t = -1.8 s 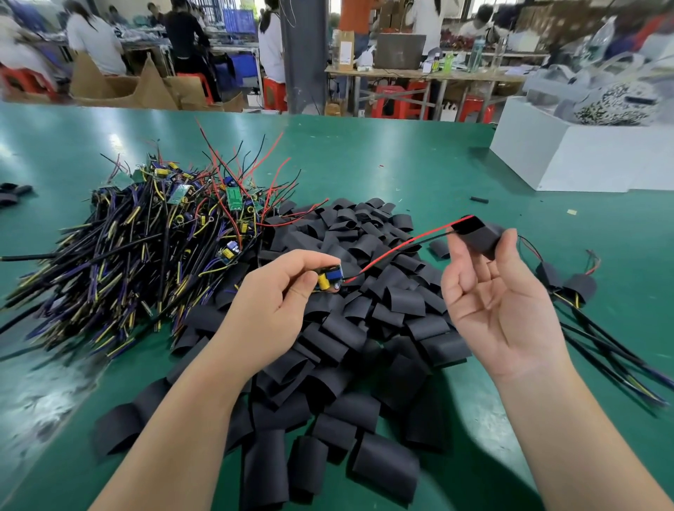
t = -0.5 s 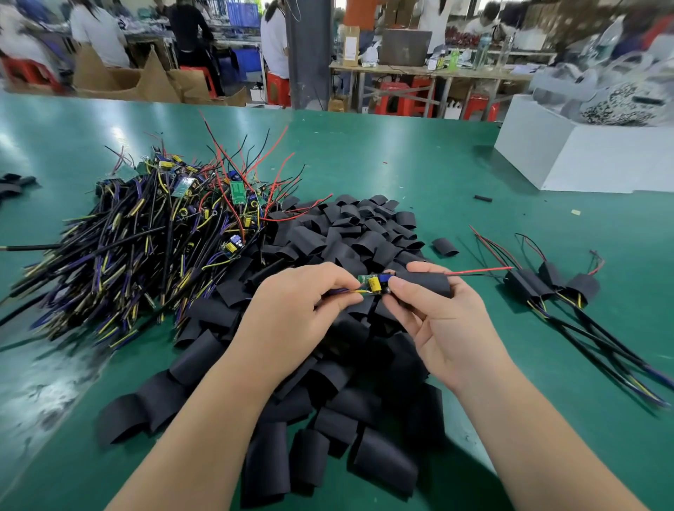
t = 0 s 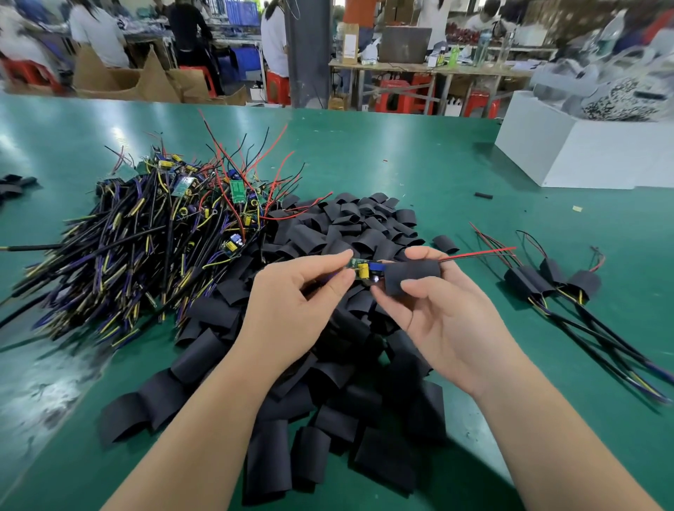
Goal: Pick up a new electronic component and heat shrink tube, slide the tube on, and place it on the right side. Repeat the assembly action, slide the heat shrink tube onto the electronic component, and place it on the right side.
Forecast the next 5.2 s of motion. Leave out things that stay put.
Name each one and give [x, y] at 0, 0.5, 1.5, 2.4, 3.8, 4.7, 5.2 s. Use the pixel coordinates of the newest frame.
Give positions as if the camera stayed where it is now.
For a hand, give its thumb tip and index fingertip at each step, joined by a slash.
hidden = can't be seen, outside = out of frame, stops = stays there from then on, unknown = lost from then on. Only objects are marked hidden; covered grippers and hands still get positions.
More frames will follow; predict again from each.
wired circuit board: [368, 271] [365, 265] [363, 269] [362, 281] [568, 262] [547, 288] [547, 288]
black heat shrink tube: [412, 276] [419, 266] [410, 270] [384, 283] [568, 258] [548, 282] [548, 282]
wired circuit board: hidden hidden hidden hidden hidden [317, 232] [388, 282]
left hand: [348, 270]/[354, 247] [348, 275]/[353, 260] [346, 273]/[351, 260] [351, 295]/[359, 276] [218, 268]/[197, 243] [270, 232]/[280, 227] [357, 287]/[364, 260]
right hand: [397, 286]/[402, 257] [409, 285]/[408, 250] [407, 281]/[395, 249] [385, 292]/[381, 249] [558, 273]/[568, 254] [434, 287]/[417, 278] [385, 288]/[382, 264]

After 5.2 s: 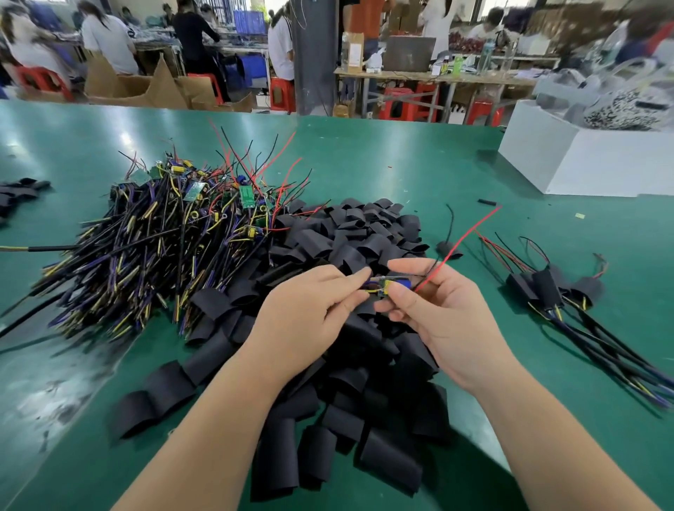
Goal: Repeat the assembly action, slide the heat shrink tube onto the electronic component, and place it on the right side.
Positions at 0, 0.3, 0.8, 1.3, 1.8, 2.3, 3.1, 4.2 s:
wired circuit board: [394, 284] [372, 275] [367, 273] [382, 324] [374, 309] [353, 278] [365, 273] [376, 264]
black heat shrink tube: hidden hidden hidden [482, 243] [490, 245] [519, 232] [469, 239] [423, 265]
left hand: [364, 289]/[370, 264] [346, 275]/[353, 280] [340, 268]/[353, 267] [357, 307]/[375, 310] [356, 294]/[367, 299] [328, 271]/[343, 282] [340, 269]/[352, 271] [347, 266]/[359, 261]
right hand: [391, 291]/[388, 268] [366, 323]/[376, 292] [356, 334]/[361, 295] [504, 234]/[467, 240] [510, 235]/[461, 228] [548, 223]/[492, 208] [467, 259]/[478, 228] [428, 273]/[419, 264]

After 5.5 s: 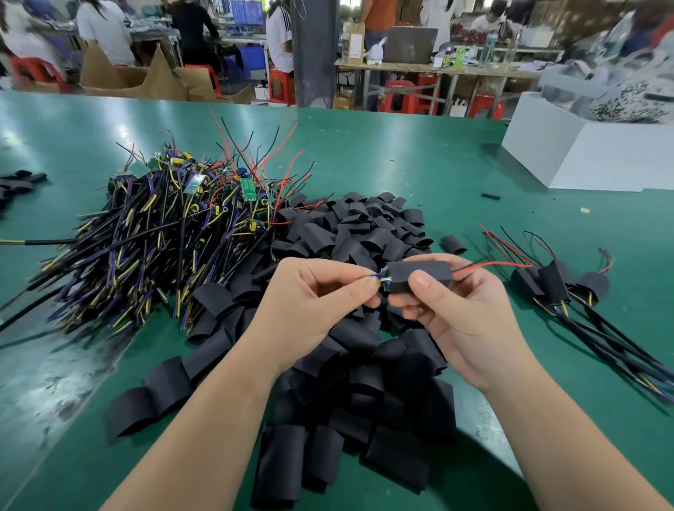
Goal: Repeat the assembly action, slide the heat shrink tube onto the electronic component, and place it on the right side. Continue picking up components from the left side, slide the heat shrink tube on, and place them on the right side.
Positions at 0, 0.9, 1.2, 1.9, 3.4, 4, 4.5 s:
wired circuit board: [394, 277] [549, 271] hidden hidden hidden hidden hidden
black heat shrink tube: [419, 276] [555, 265] [498, 297] stops
wired circuit board: hidden hidden hidden [412, 266] [330, 258] [358, 297] [359, 305]
black heat shrink tube: hidden hidden hidden hidden [429, 264] [521, 221] [535, 227]
left hand: [371, 283]/[384, 278] [240, 269]/[211, 239] [226, 252]/[218, 244] [358, 272]/[359, 237] [312, 256]/[321, 260] [340, 288]/[346, 303] [344, 295]/[353, 307]
right hand: [405, 284]/[402, 266] [548, 268]/[551, 254] [501, 272]/[496, 255] [423, 266]/[405, 256] [411, 281]/[421, 254] [530, 223]/[510, 211] [536, 225]/[498, 201]

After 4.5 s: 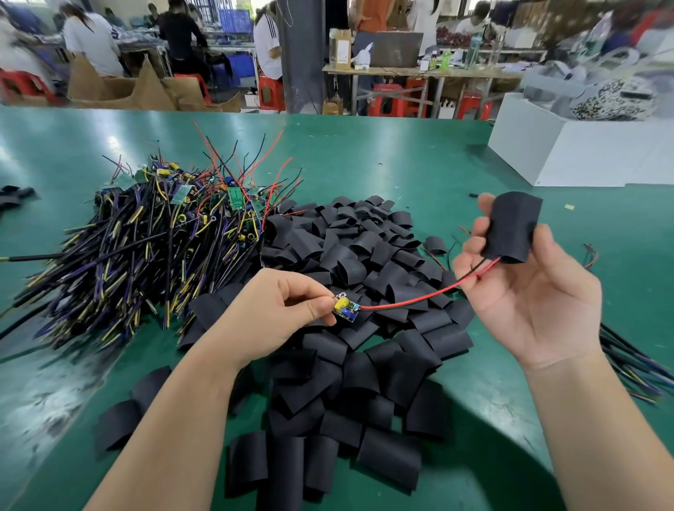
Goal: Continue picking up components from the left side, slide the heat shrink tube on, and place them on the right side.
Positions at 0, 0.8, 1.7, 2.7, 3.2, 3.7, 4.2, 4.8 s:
wired circuit board: [347, 309] [358, 284] [359, 275] [367, 288] [405, 262] [514, 253] [480, 252] [480, 252]
black heat shrink tube: [512, 227] [396, 273] [388, 277] [384, 287] [416, 260] [516, 246] [467, 237] [467, 237]
left hand: [331, 299]/[340, 311] [345, 280]/[352, 296] [348, 272]/[359, 261] [353, 294]/[358, 289] [358, 279]/[361, 261] [233, 275]/[206, 242] [217, 273]/[218, 257] [201, 243]/[223, 243]
right hand: [513, 225]/[476, 202] [397, 294]/[399, 257] [397, 281]/[390, 267] [378, 293]/[378, 247] [415, 263]/[410, 255] [518, 254]/[527, 240] [484, 299]/[486, 291] [483, 277]/[472, 267]

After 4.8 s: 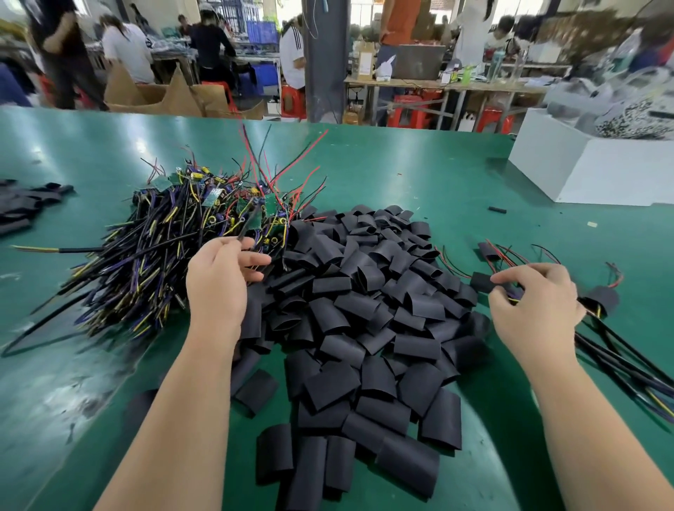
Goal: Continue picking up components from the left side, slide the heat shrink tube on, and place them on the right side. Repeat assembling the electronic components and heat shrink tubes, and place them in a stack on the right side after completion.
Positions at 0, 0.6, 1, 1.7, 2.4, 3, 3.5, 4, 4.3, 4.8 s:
wired circuit board: hidden [401, 110] [466, 259] [394, 297] [383, 279] [373, 276] [362, 265] [374, 273] [385, 279] [397, 293]
black heat shrink tube: hidden hidden hidden hidden [491, 258] [541, 244] [538, 243] [481, 253] [429, 274] [429, 281]
left hand: [231, 244]/[251, 245] [305, 244]/[324, 248] [320, 281]/[339, 295] [372, 286]/[380, 292] [358, 276]/[369, 263] [347, 270]/[357, 262] [336, 262]/[348, 251] [349, 270]/[362, 259] [364, 277]/[368, 264] [375, 289]/[385, 276]
right hand: [501, 290]/[491, 281] [434, 296]/[430, 269] [470, 262]/[456, 240] [410, 332]/[412, 310] [482, 264]/[491, 253] [555, 242]/[521, 227] [568, 243]/[513, 220] [484, 262]/[481, 238] [440, 278]/[429, 269] [428, 282]/[422, 283]

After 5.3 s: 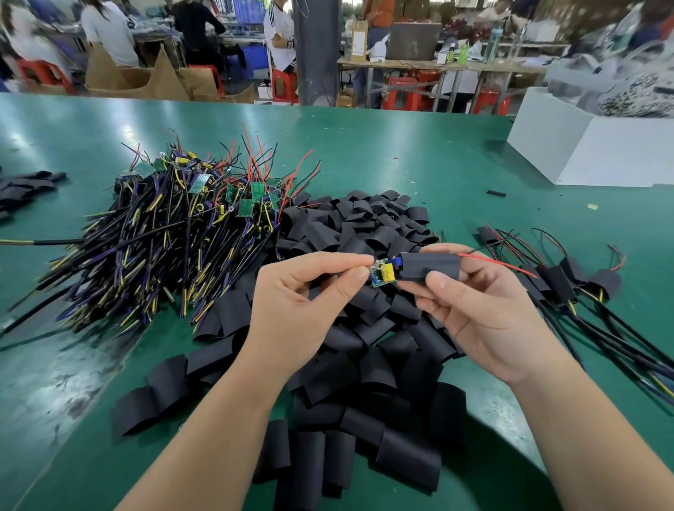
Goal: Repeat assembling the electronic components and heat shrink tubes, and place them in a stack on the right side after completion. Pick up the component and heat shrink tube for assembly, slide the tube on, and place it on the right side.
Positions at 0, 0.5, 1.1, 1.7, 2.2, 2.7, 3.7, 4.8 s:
wired circuit board: [386, 272] [394, 277] [394, 277] [418, 261] [537, 240] [534, 248] [528, 264] [528, 264]
black heat shrink tube: [430, 267] [419, 272] [398, 276] [423, 259] [537, 235] [524, 259] stops
wired circuit board: hidden hidden hidden hidden hidden hidden [412, 258] [348, 270]
left hand: [365, 269]/[375, 254] [371, 275]/[383, 262] [370, 278]/[355, 271] [373, 271]/[371, 271] [246, 267]/[223, 233] [220, 259]/[220, 259] [329, 261]/[341, 263] [324, 264]/[324, 270]
right hand: [421, 289]/[422, 253] [431, 273]/[407, 263] [388, 291]/[401, 229] [415, 272]/[420, 229] [544, 235]/[544, 222] [488, 290]/[485, 272] [419, 274]/[422, 266] [347, 322]/[376, 331]

